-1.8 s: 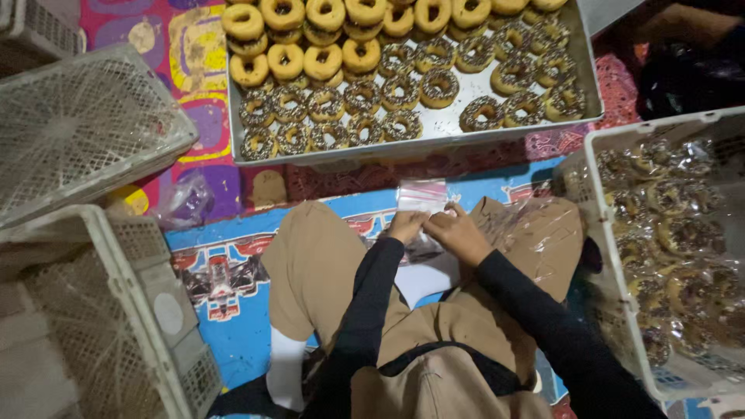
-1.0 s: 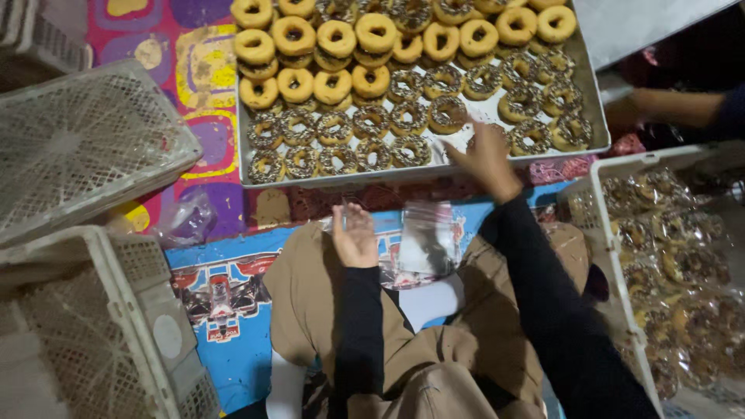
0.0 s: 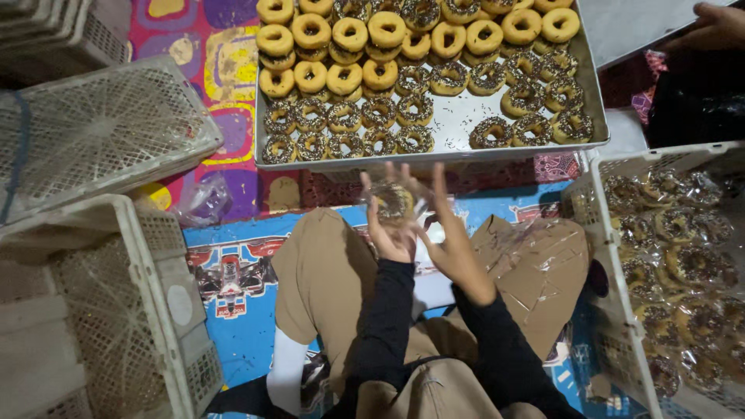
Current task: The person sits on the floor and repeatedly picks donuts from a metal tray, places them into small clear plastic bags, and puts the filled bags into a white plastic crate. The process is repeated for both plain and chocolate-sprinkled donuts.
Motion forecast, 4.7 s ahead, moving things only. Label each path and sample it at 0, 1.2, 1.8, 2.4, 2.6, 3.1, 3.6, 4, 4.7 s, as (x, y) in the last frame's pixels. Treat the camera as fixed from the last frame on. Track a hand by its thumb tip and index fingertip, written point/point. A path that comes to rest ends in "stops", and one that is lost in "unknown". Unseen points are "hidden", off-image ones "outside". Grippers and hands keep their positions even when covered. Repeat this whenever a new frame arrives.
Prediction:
chocolate-sprinkled donut: (392, 204) (396, 225) (350, 243) (384, 217) (383, 215) (380, 208) stops
chocolate-sprinkled donut: (414, 111) (414, 111) (414, 111) (414, 111) (414, 111) (414, 111) (414, 111) (408, 96) (384, 185)
small clear plastic bag: (392, 201) (404, 234) (350, 241) (384, 219) (383, 216) (380, 209) stops
small clear plastic bag: hidden hidden hidden hidden (428, 214) (480, 214) (398, 206) (342, 199) (382, 182)
left hand: (376, 199)/(364, 169) (391, 248)/(398, 237) (318, 248)/(319, 247) (370, 216)/(362, 210) (398, 215)/(389, 193) (448, 229)/(450, 228) (375, 198)/(379, 199) (326, 196)/(337, 193) (363, 190)/(353, 152)
right hand: (402, 231)/(435, 171) (463, 218)/(456, 200) (371, 233)/(378, 241) (429, 236)/(430, 229) (424, 236)/(424, 224) (473, 227)/(469, 223) (425, 201)/(408, 203) (399, 101)/(426, 55) (404, 212)/(415, 161)

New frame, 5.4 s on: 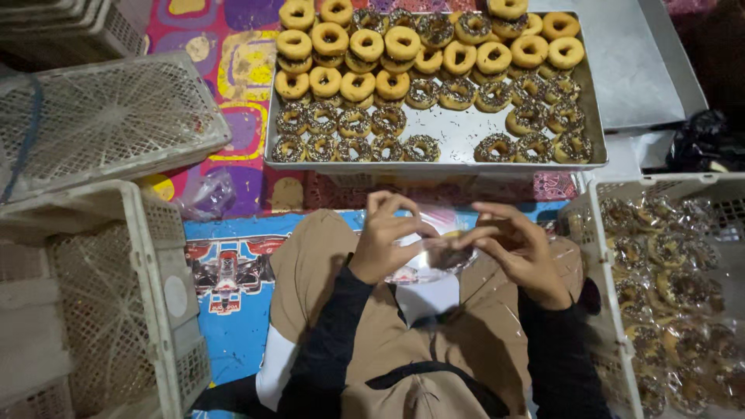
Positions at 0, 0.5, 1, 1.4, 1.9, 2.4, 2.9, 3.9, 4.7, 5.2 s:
chocolate-sprinkled donut: (383, 225) (383, 225) (383, 225) (383, 225) (382, 241) (391, 232) (597, 292) (707, 223) stops
chocolate-sprinkled donut: (448, 250) (405, 234) (363, 251) (365, 271) outside (729, 402) outside outside outside hidden
small clear plastic bag: (383, 225) (383, 225) (383, 225) (383, 225) (384, 242) (393, 237) (598, 291) (707, 223) stops
small clear plastic bag: (442, 247) (406, 239) (362, 242) (369, 271) outside (734, 401) outside outside outside hidden
small clear plastic bag: hidden hidden hidden hidden hidden hidden hidden (496, 201) (466, 266) (466, 220)
left hand: (427, 246)/(420, 237) (398, 257)/(402, 247) (335, 221)/(336, 224) (345, 271)/(339, 270) (379, 248)/(402, 221) (399, 217)/(406, 219) (537, 265)/(574, 309) (385, 255)/(403, 259) (451, 257)/(474, 262) (490, 269)/(489, 233)
right hand: (465, 240)/(461, 202) (458, 241)/(454, 234) (382, 232)/(389, 234) (387, 296)/(387, 271) outside (729, 393)/outside (591, 309)/(615, 267) (517, 202)/(516, 204) (455, 296)/(455, 287) (465, 255)/(458, 224)

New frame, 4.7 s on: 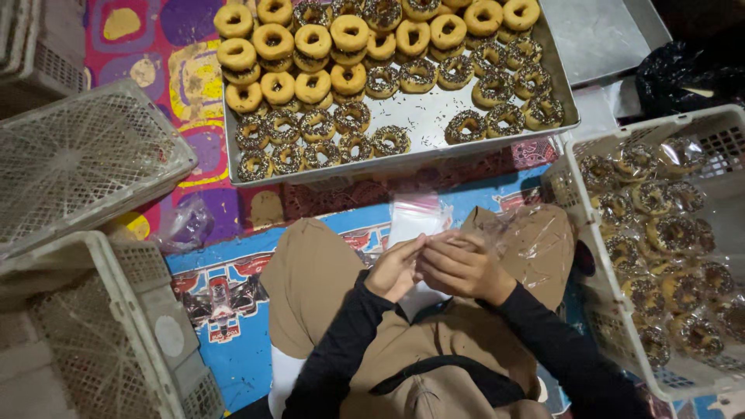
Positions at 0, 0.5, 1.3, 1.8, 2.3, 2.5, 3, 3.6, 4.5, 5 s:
chocolate-sprinkled donut: (390, 141) (390, 141) (390, 141) (380, 125) (372, 221) (347, 213) (409, 276) (433, 278) (368, 248) (357, 265)
small clear plastic bag: (436, 242) (429, 196) (362, 206) (327, 210) (366, 217) (348, 213) (405, 256) (429, 273) (375, 255) (355, 265)
left hand: (421, 235)/(446, 236) (460, 240)/(452, 205) (330, 189)/(340, 179) (293, 209)/(303, 203) (328, 217)/(332, 190) (324, 215)/(313, 176) (385, 221)/(399, 215) (405, 280)/(402, 268) (375, 279)/(373, 269) (334, 260)/(332, 254)
right hand: (429, 274)/(427, 265) (436, 230)/(422, 202) (375, 243)/(360, 217) (368, 134)/(384, 91) (361, 242)/(406, 171) (360, 238)/(374, 172) (411, 260)/(382, 211) (430, 261)/(426, 249) (409, 277)/(395, 266) (424, 234)/(415, 197)

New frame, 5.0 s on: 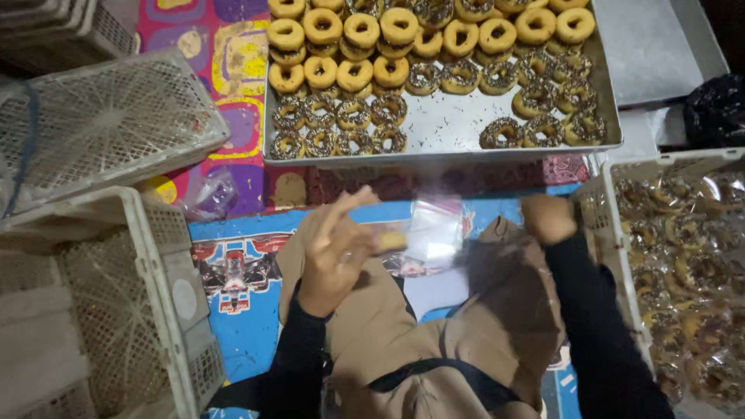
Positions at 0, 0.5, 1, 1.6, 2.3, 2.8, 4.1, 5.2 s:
chocolate-sprinkled donut: (390, 241) (349, 208) (386, 217) stops
chocolate-sprinkled donut: (388, 111) (388, 111) (388, 111) (388, 111) (375, 89) (377, 197) (398, 223) (367, 212)
small clear plastic bag: (388, 241) (351, 208) (386, 220) stops
small clear plastic bag: hidden hidden (427, 223) (476, 210) (325, 204) (383, 195) (398, 229) (367, 217)
left hand: (368, 234)/(368, 227) (324, 208)/(322, 211) (371, 211)/(364, 210) (482, 243)/(494, 232) (299, 199)/(312, 194) (354, 190)/(364, 165) (398, 237)/(401, 230) (382, 218)/(367, 201)
right hand: (454, 221)/(450, 182) (378, 202)/(378, 209) (438, 224)/(438, 223) (465, 227)/(460, 198) (369, 98)/(395, 40) (381, 216)/(419, 150) (487, 205)/(487, 170) (455, 226)/(452, 225)

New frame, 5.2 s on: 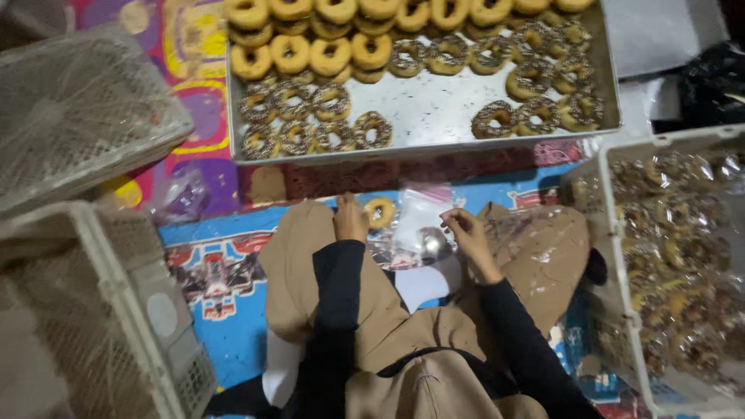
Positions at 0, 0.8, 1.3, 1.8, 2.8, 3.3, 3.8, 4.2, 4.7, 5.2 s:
chocolate-sprinkled donut: (380, 212) (464, 283) (444, 259) (428, 251) (708, 267) hidden hidden hidden hidden hidden
chocolate-sprinkled donut: (355, 207) (533, 295) (736, 229) (712, 207) (709, 220) hidden hidden hidden hidden hidden
small clear plastic bag: (380, 215) (463, 285) (445, 259) (430, 253) (708, 263) hidden hidden hidden hidden hidden
small clear plastic bag: (356, 212) (527, 293) (732, 227) (710, 207) (709, 220) hidden hidden hidden hidden hidden
small clear plastic bag: hidden hidden hidden hidden hidden hidden (409, 213) (419, 214) (484, 229) (392, 212)
left hand: (371, 213)/(355, 196) (470, 271)/(481, 260) (446, 254)/(459, 246) (427, 241)/(440, 238) (409, 229)/(429, 236) (387, 231)/(404, 230) (310, 278)/(326, 269) (420, 211)/(399, 195) (426, 232)/(428, 229) (372, 191)/(373, 185)
right hand: (447, 219)/(443, 219) (507, 315)/(532, 254) (716, 223)/outside (722, 196)/outside (723, 251)/(730, 245) (713, 246)/(721, 251) (421, 213)/(421, 206) (427, 228)/(432, 227) (471, 229)/(473, 202) (399, 223)/(407, 193)

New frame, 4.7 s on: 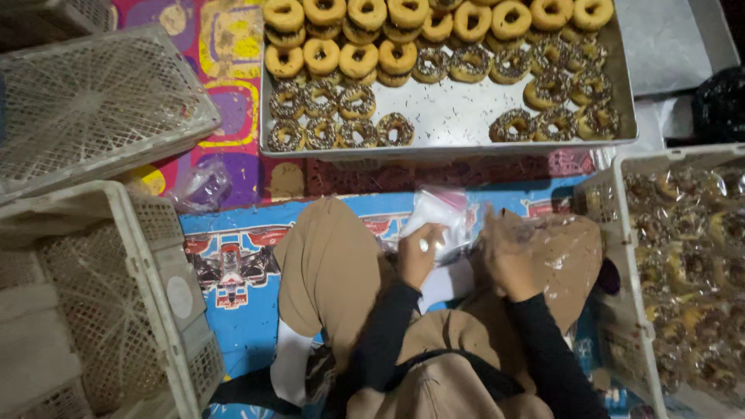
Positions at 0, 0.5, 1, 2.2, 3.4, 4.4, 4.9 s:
chocolate-sprinkled donut: (395, 130) (395, 130) (387, 112) (453, 276) (364, 222) (379, 200) (379, 200)
small clear plastic bag: (501, 236) (410, 214) (340, 205) (453, 258) (366, 223) (379, 203) (379, 203)
small clear plastic bag: hidden hidden hidden hidden hidden (439, 226) (353, 205)
left hand: (442, 236)/(443, 233) (390, 192)/(391, 187) (310, 201)/(322, 191) (448, 232)/(433, 226) (345, 225)/(339, 224) (441, 221)/(440, 216) (319, 187)/(336, 181)
right hand: (486, 236)/(490, 209) (417, 224)/(426, 196) (380, 119)/(400, 71) (475, 244)/(472, 194) (393, 221)/(390, 225) (450, 242)/(437, 233) (366, 220)/(354, 211)

